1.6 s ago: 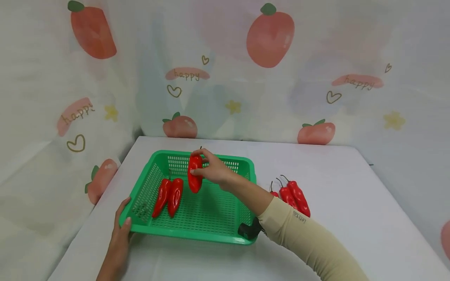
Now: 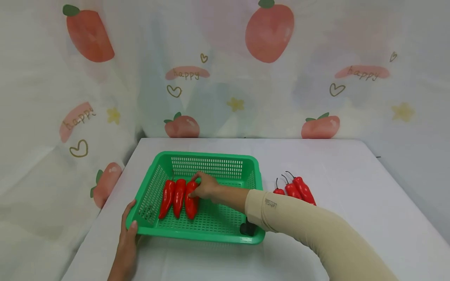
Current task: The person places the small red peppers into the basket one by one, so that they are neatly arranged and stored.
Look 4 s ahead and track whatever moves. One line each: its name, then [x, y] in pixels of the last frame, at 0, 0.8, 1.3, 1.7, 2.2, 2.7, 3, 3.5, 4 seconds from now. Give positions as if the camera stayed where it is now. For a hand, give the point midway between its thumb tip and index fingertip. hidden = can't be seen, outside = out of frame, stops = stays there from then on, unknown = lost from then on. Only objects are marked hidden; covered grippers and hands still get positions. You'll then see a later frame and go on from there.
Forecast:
right hand: [199, 189] [223, 156] [279, 147] [306, 152] [312, 169] [317, 183] [312, 186] [307, 191] [308, 194]

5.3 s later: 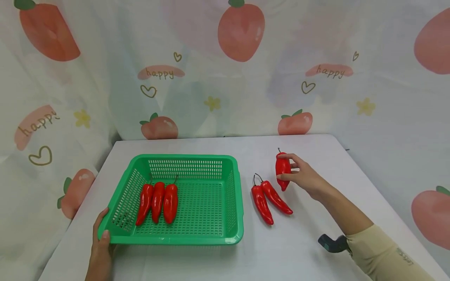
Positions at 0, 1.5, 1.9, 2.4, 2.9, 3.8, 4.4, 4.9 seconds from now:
small red pepper: [283, 171] [227, 175] [208, 185] [192, 191] [187, 198] [181, 205] stops
right hand: [286, 167] [230, 167] [211, 177] [195, 184] [191, 194] [188, 200] [188, 184] [196, 182]

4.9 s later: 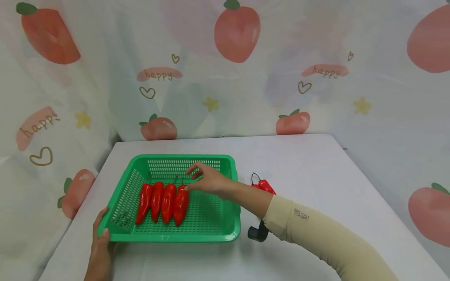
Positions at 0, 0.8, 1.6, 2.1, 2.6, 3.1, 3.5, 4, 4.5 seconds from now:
small red pepper: [267, 187] [267, 187] [267, 187] [267, 187] [267, 187] [275, 193] [276, 194] [277, 196] [284, 187]
right hand: [194, 181] [227, 169] [266, 181] [280, 186] [280, 185] [275, 190] [274, 191] [272, 195] [282, 181]

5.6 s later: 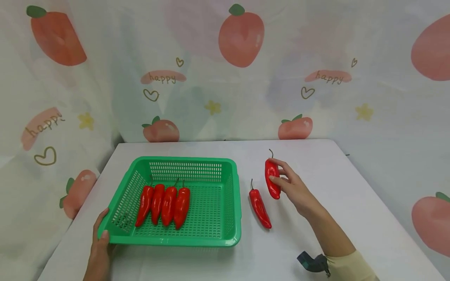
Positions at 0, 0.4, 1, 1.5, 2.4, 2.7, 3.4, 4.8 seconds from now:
small red pepper: [272, 179] [260, 179] [240, 182] [223, 186] [195, 198] [191, 202] [192, 204] [194, 206]
right hand: [277, 170] [264, 170] [244, 172] [226, 175] [199, 189] [195, 194] [197, 196] [200, 187]

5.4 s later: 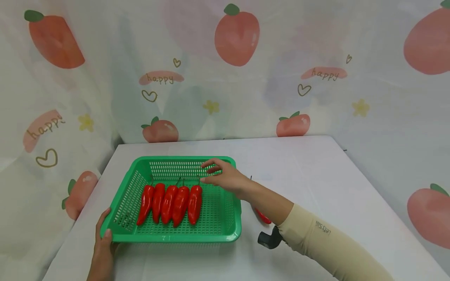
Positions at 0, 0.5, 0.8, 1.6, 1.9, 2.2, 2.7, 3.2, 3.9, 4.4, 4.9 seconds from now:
small red pepper: [263, 215] [263, 215] [263, 215] [263, 215] [260, 203] [259, 203] [257, 201] [251, 178] [219, 179] [207, 187] [202, 191]
right hand: [209, 174] [234, 172] [249, 177] [265, 193] [261, 196] [259, 197] [260, 193] [258, 170] [228, 169] [216, 178] [208, 184]

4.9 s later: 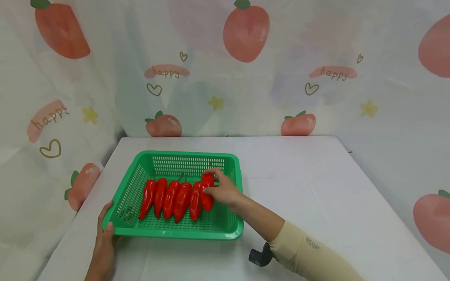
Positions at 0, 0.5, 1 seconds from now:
right hand: [211, 181] [210, 187] [215, 190]

